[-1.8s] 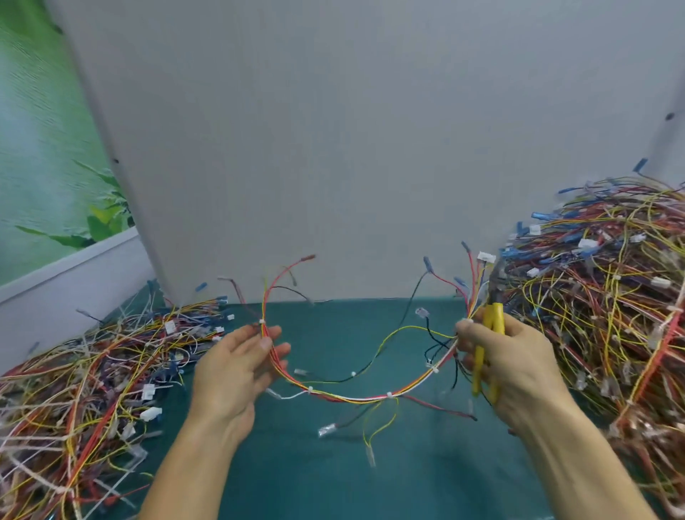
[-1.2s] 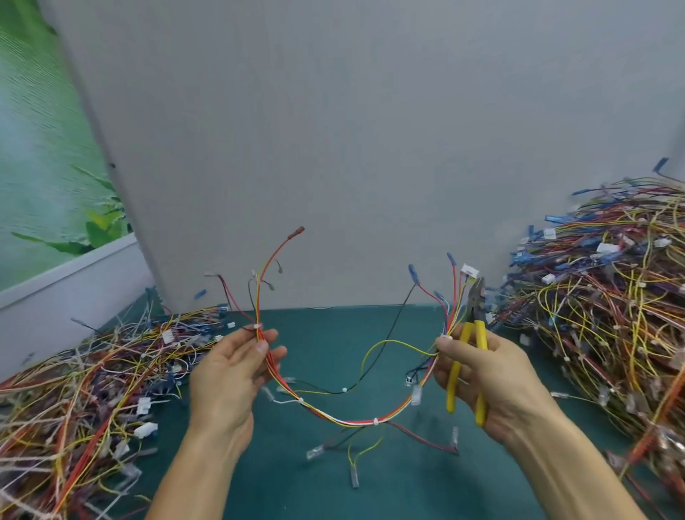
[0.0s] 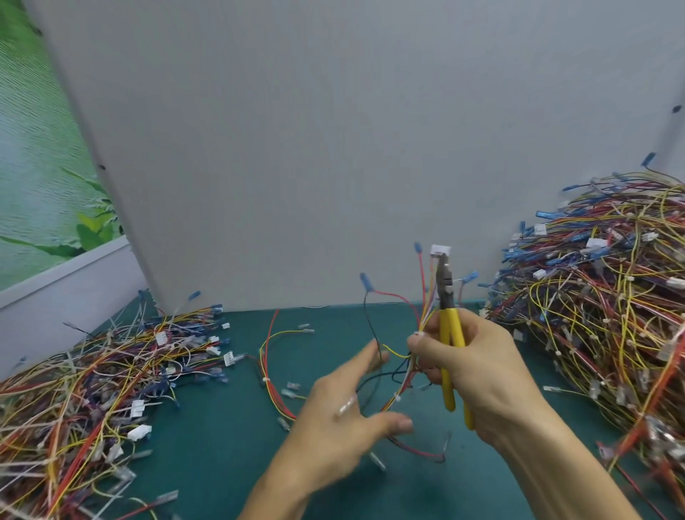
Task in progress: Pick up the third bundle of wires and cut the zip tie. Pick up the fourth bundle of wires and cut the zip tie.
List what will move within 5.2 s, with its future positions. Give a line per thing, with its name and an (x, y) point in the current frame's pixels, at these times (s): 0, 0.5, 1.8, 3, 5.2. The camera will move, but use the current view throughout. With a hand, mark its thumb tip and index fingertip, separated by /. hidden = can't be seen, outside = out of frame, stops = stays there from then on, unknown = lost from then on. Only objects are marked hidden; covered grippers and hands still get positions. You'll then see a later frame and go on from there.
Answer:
yellow-handled wire cutters: (449, 324) (454, 314) (413, 325) (554, 303) hidden
multicolored wire bundle with trimmed zip ties: (375, 414) (345, 365) (371, 367) (425, 356) hidden
left hand: (413, 422)/(400, 343) (355, 350)/(375, 351) (387, 370)/(397, 326) (361, 408)/(379, 401) unknown
right hand: (406, 335)/(420, 332) (410, 313)/(421, 313) (385, 339)/(406, 354) (506, 287)/(517, 285) unknown

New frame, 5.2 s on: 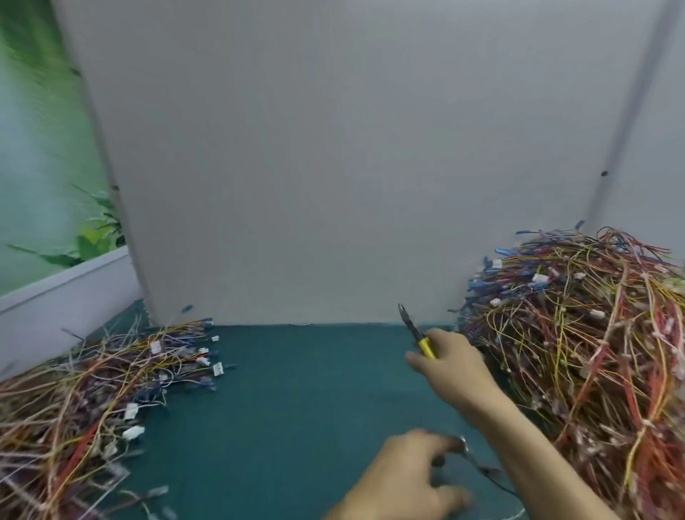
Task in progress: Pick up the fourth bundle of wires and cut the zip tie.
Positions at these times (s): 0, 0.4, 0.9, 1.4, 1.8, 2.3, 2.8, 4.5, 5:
yellow-handled wire cutters: hidden (498, 420) (555, 475) (414, 445) stops

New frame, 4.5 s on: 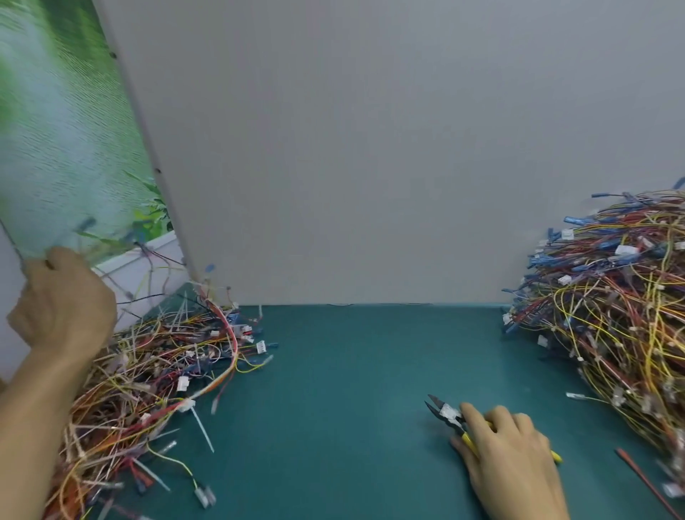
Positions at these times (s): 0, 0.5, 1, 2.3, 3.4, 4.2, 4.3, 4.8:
yellow-handled wire cutters: (470, 432) (468, 433) (468, 432) (452, 385) (446, 408) (460, 408) (456, 409) (442, 401)
multicolored wire bundle with long zip ties: hidden hidden (88, 313) (267, 432) (329, 445) (309, 400) (305, 429) (311, 459)
multicolored wire bundle with long zip ties: hidden hidden (191, 409) (298, 372) (331, 408) (237, 377) (245, 397) (261, 406)
right hand: (459, 407)/(468, 422) (456, 407)/(467, 421) (456, 407)/(467, 423) (423, 376)/(426, 396) (416, 394)/(423, 386) (433, 392)/(436, 387) (427, 396)/(430, 393) (409, 408)/(408, 401)

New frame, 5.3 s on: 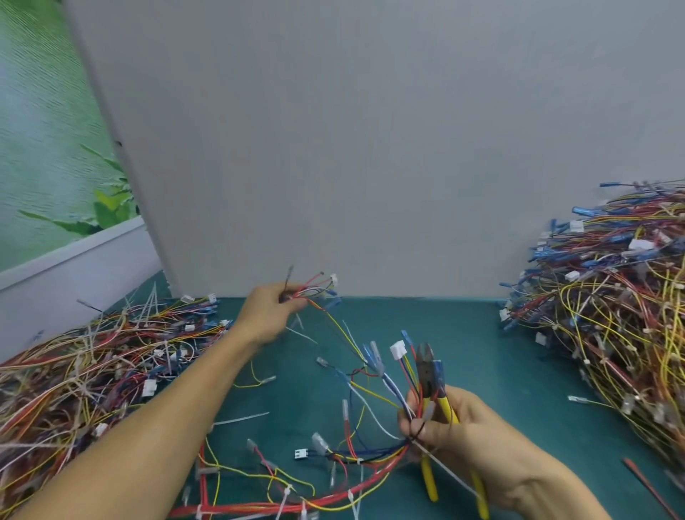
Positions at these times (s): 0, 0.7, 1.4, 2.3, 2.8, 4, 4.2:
multicolored wire bundle with long zip ties: (284, 507) (286, 494) (279, 497) (284, 510) (288, 509) outside (310, 503)
multicolored wire bundle with long zip ties: (205, 434) (183, 441) (181, 447) (191, 459) (220, 447) (209, 465) (219, 454)
left hand: (304, 301)/(310, 285) (267, 278)/(293, 271) (277, 268)/(283, 271) (307, 274)/(310, 277) (266, 330)/(254, 290) (293, 292)/(301, 278) (292, 320)/(241, 290)
right hand: (398, 436)/(404, 416) (410, 421)/(410, 403) (410, 404)/(407, 396) (397, 400)/(396, 401) (397, 396)/(397, 394) (398, 405)/(402, 408) (419, 391)/(415, 389)

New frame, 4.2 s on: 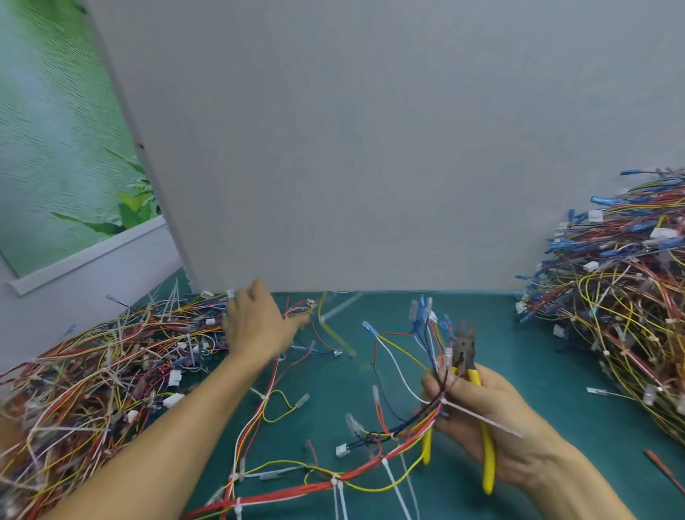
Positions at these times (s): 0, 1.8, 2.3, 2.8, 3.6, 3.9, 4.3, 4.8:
yellow-handled wire cutters: (462, 391) (548, 398) (543, 397) (538, 396) (565, 354) (568, 349) (581, 348) (529, 386)
multicolored wire bundle with long zip ties: (330, 486) (398, 390) (391, 392) (386, 390) (407, 380) (389, 354) (396, 398) (374, 446)
multicolored wire bundle with long zip ties: (246, 434) (62, 445) stops
left hand: (308, 314)/(259, 285) (258, 367)/(264, 365) (247, 355)/(238, 355) (247, 438)/(226, 442) (387, 371)/(410, 432) (344, 346)/(366, 339) (370, 345)/(372, 374) (333, 414)/(326, 415)
right hand: (435, 380)/(431, 378) (538, 364)/(544, 365) (530, 359)/(535, 361) (521, 355)/(527, 361) (547, 305)/(553, 313) (548, 302)/(549, 304) (518, 317)/(546, 321) (475, 408)/(530, 402)

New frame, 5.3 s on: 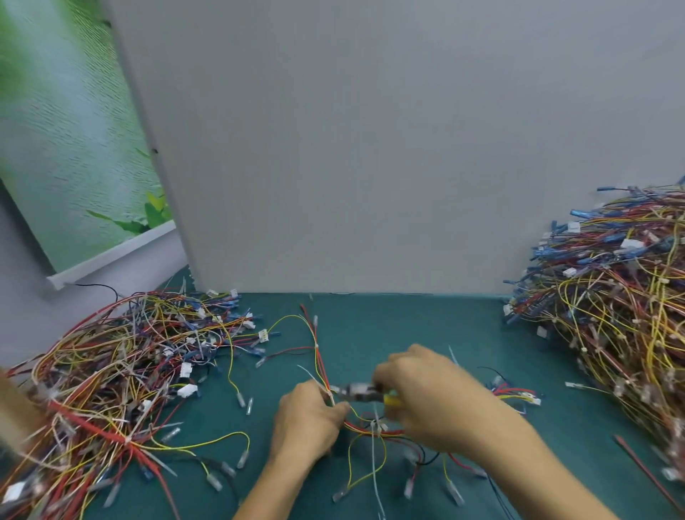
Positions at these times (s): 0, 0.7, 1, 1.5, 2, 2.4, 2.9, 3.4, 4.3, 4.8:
yellow-handled wire cutters: (390, 398) (458, 297) (454, 358) (546, 328) (465, 395) (501, 372) (485, 396) (482, 407) (487, 408) (507, 376)
multicolored wire bundle with long zip ties: (371, 432) (371, 423) (365, 435) (375, 427) (372, 434) (375, 429) (385, 430) (385, 436) (380, 446) (382, 451)
left hand: (345, 403)/(331, 415) (331, 395)/(327, 388) (327, 404)/(316, 400) (328, 364)/(287, 355) (341, 400)/(326, 377) (327, 384)/(310, 359) (399, 427)/(395, 400) (390, 427)/(403, 424) (317, 404)/(334, 381) (328, 387)/(330, 370)
right hand: (387, 395)/(380, 389) (447, 285)/(453, 306) (436, 351)/(445, 350) (506, 333)/(526, 341) (459, 394)/(467, 394) (476, 375)/(478, 368) (479, 396)/(476, 397) (476, 412)/(477, 410) (477, 412)/(486, 411) (485, 376)/(501, 386)

